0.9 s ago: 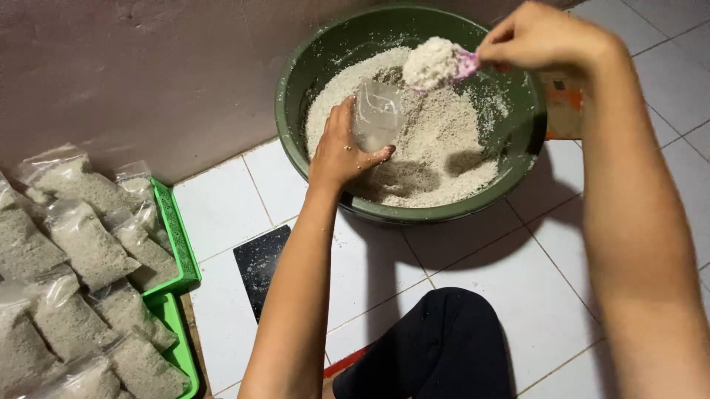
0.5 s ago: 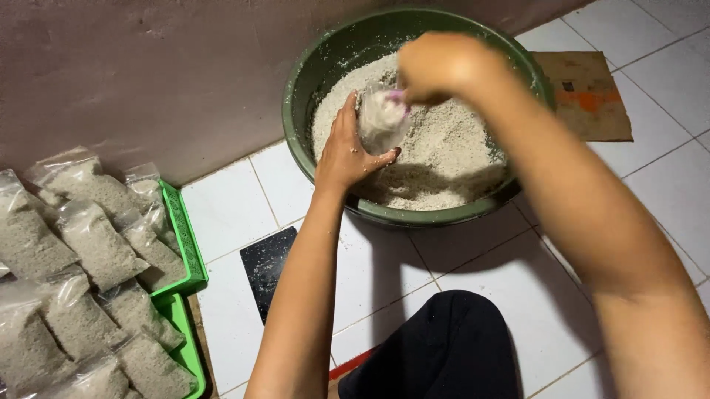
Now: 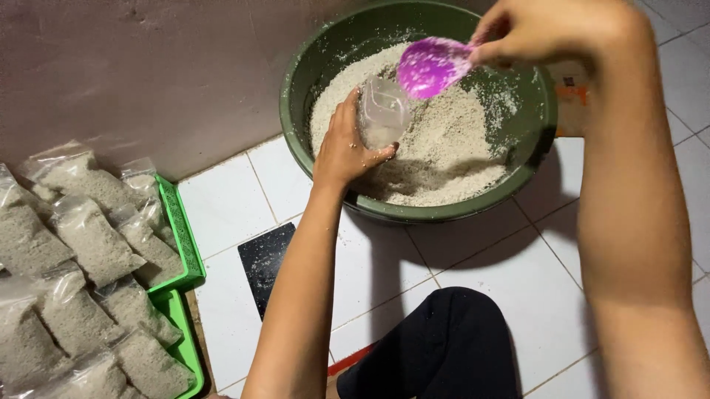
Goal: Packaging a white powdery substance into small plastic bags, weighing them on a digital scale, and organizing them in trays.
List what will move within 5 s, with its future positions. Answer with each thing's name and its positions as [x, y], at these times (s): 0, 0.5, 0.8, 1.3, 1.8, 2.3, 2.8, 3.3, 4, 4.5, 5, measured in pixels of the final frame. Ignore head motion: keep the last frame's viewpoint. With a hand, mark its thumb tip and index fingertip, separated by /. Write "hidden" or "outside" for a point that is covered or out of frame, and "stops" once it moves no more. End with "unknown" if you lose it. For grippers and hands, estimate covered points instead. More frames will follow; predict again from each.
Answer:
pink plastic scoop: [435, 65] [459, 124] [439, 137] [421, 148] [426, 127] [436, 81] [384, 101] [455, 89] [405, 148] [408, 141] [458, 63]
right hand: [479, 63]/[478, 56] [474, 113]/[477, 117] [447, 143]/[456, 138] [425, 148]/[424, 149] [448, 122]/[446, 125] [469, 61]/[465, 69] [414, 94]/[419, 88] [486, 86]/[505, 86] [417, 149]/[424, 149] [414, 138]/[432, 148] [492, 58]/[499, 68]

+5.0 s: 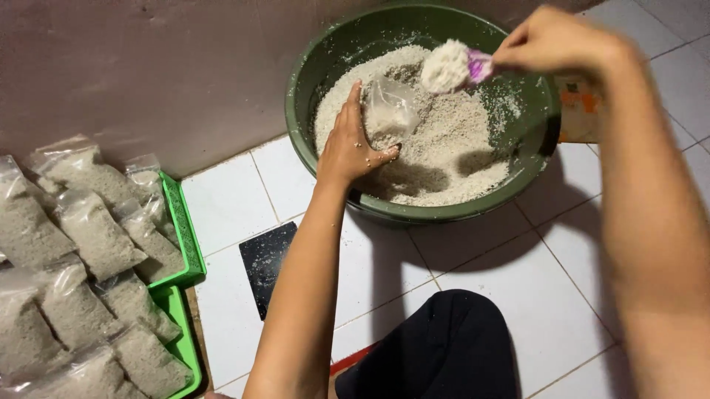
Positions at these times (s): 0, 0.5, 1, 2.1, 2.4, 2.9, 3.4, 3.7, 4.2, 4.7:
pink plastic scoop: [464, 67] [402, 96] [402, 81] [420, 142] [406, 145] [425, 103] [454, 56] [403, 87] [409, 87] [463, 110]
right hand: [497, 62]/[504, 72] [427, 90]/[431, 87] [454, 75]/[457, 67] [442, 146]/[440, 152] [420, 142]/[427, 147] [441, 104]/[451, 123] [494, 63]/[493, 59] [439, 83]/[440, 80] [450, 88]/[450, 86] [490, 122]/[500, 127]

